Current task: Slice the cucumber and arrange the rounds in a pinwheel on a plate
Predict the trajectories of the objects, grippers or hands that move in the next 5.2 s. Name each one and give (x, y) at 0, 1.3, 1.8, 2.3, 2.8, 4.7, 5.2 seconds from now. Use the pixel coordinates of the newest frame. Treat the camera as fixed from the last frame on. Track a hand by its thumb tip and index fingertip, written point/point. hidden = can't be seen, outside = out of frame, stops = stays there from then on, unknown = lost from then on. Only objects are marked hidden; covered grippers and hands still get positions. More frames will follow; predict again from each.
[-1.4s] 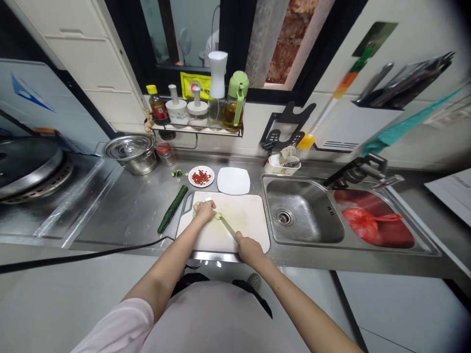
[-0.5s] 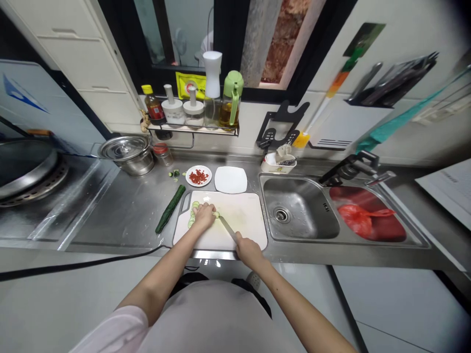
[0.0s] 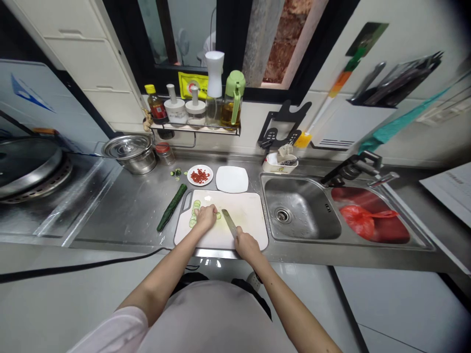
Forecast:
kitchen knife with black handle: (232, 227) (246, 226) (221, 220) (240, 218) (266, 220) (261, 217) (259, 218)
white square plate: (232, 178) (232, 178) (232, 178) (232, 178) (234, 178) (223, 200) (224, 204)
round cucumber slice: (219, 216) (192, 226) (193, 223) hidden hidden hidden hidden
left hand: (213, 214)/(216, 213) (188, 224)/(190, 220) (195, 221)/(196, 219) (208, 203)/(208, 200) (218, 188)/(214, 183) (209, 210)/(206, 208) unknown
right hand: (239, 238)/(237, 233) (249, 226)/(248, 224) (223, 223)/(222, 220) (240, 222)/(239, 219) (265, 224)/(264, 220) (261, 223)/(265, 218) (261, 223)/(265, 218)

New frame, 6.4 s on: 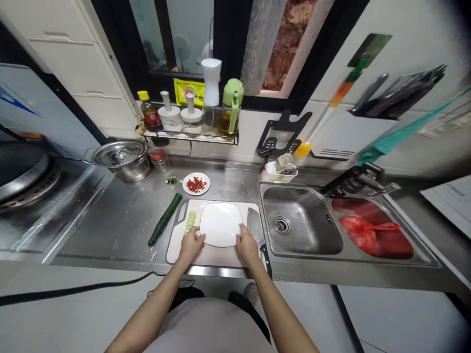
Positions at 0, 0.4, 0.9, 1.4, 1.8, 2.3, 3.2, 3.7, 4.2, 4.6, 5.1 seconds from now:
round cucumber slice: (186, 239) (186, 239) (185, 241) (187, 237) (215, 218) (220, 214) (218, 215) (219, 216) (220, 215) (220, 211) (221, 207)
left hand: (203, 234)/(201, 230) (180, 234)/(178, 231) (184, 241)/(180, 242) (191, 237)/(188, 238) (215, 215)/(212, 212) (215, 211)/(212, 217) (219, 216)/(218, 216) (220, 219)/(214, 212) (221, 216)/(214, 207) (221, 213)/(218, 205) (219, 212)/(219, 204)
right hand: (240, 234)/(241, 224) (240, 234)/(243, 223) (242, 233)/(244, 224) (242, 233)/(243, 226) (224, 215)/(221, 215) (225, 210)/(223, 214) (224, 217)/(221, 219) (224, 218)/(222, 221) (225, 216)/(223, 219) (224, 215)/(222, 217) (226, 211)/(224, 212)

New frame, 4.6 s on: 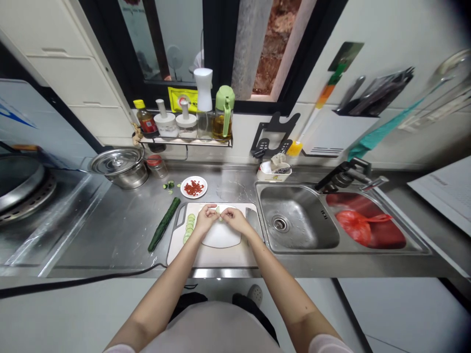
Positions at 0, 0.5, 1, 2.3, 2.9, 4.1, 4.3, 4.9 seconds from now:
round cucumber slice: (187, 236) (187, 236) (187, 236) (187, 236) hidden (187, 240) (187, 239) (210, 226)
left hand: (220, 214)/(216, 206) (218, 213)/(217, 206) (217, 212)/(218, 210) (217, 210)/(218, 207) (203, 215)/(204, 213) (185, 243)/(183, 242) (190, 239)/(187, 238) (207, 222)/(204, 221)
right hand: (223, 216)/(221, 218) (224, 212)/(222, 214) (224, 216)/(222, 216) (223, 215)/(221, 215) (224, 218)/(221, 214) (236, 230)/(233, 225) (231, 230)/(228, 227) (215, 222)/(212, 226)

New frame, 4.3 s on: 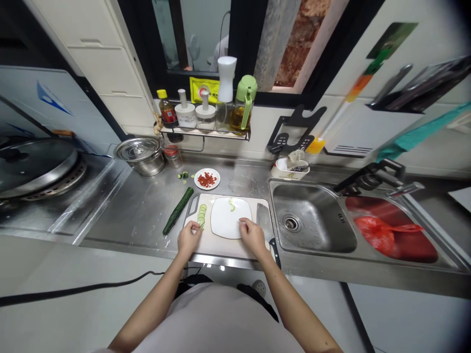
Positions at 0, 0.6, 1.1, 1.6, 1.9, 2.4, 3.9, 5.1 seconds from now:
round cucumber slice: (199, 227) (223, 217) (227, 212) (226, 210) (226, 209) (229, 210) (232, 204) (233, 205)
left hand: (202, 228)/(199, 227) (220, 213)/(217, 211) (229, 214)/(223, 204) (229, 213)/(223, 202) (230, 212)/(223, 200) (230, 210)/(225, 203) (228, 205)/(228, 203) (231, 202)/(229, 203)
right hand: (242, 223)/(239, 220) (228, 214)/(225, 217) (232, 216)/(229, 216) (232, 215)/(231, 218) (232, 214)/(231, 217) (233, 211)/(233, 214) (237, 203)/(235, 202) (240, 206)/(241, 204)

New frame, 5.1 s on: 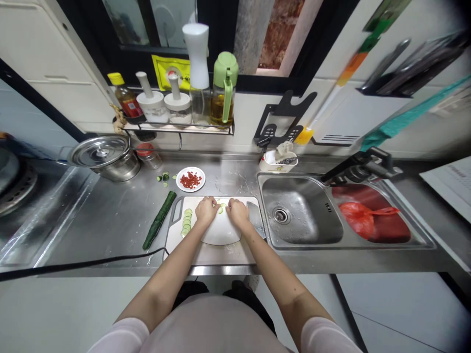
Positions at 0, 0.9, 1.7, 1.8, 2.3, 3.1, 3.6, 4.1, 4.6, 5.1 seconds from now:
round cucumber slice: (185, 232) (185, 232) (185, 232) (185, 232) (182, 235) (210, 218) (218, 219) (220, 218) (223, 221) (225, 221)
left hand: (218, 204)/(216, 205) (218, 204)/(215, 204) (183, 228)/(182, 225) (180, 233)/(179, 231) (184, 236)/(180, 235) (207, 221)/(203, 216) (217, 221)/(215, 217) (216, 221)/(217, 219) (218, 224)/(220, 221) (223, 224)/(223, 221)
right hand: (228, 207)/(229, 204) (229, 205)/(229, 204) (237, 219)/(234, 218) (237, 222)/(235, 221) (238, 229)/(236, 228) (224, 220)/(222, 220) (222, 218)/(221, 220) (223, 218)/(224, 223) (224, 220)/(224, 224) (227, 221)/(227, 225)

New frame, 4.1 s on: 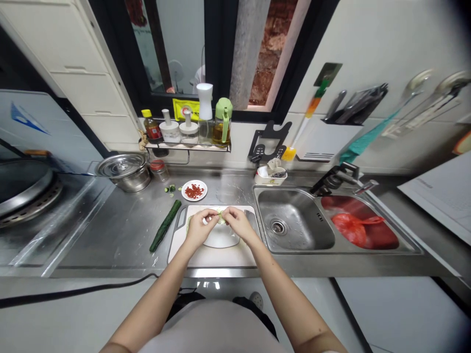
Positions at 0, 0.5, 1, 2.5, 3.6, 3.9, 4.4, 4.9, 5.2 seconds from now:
round cucumber slice: (221, 216) (223, 219) (225, 219) (232, 224) stops
left hand: (218, 217)/(218, 216) (220, 219)/(221, 218) (223, 220)/(223, 218) (230, 228)/(230, 223) (230, 225)/(231, 224) stops
right hand: (223, 214)/(224, 218) (225, 216)/(224, 220) (227, 217)/(227, 221) (236, 228)/(235, 230) stops

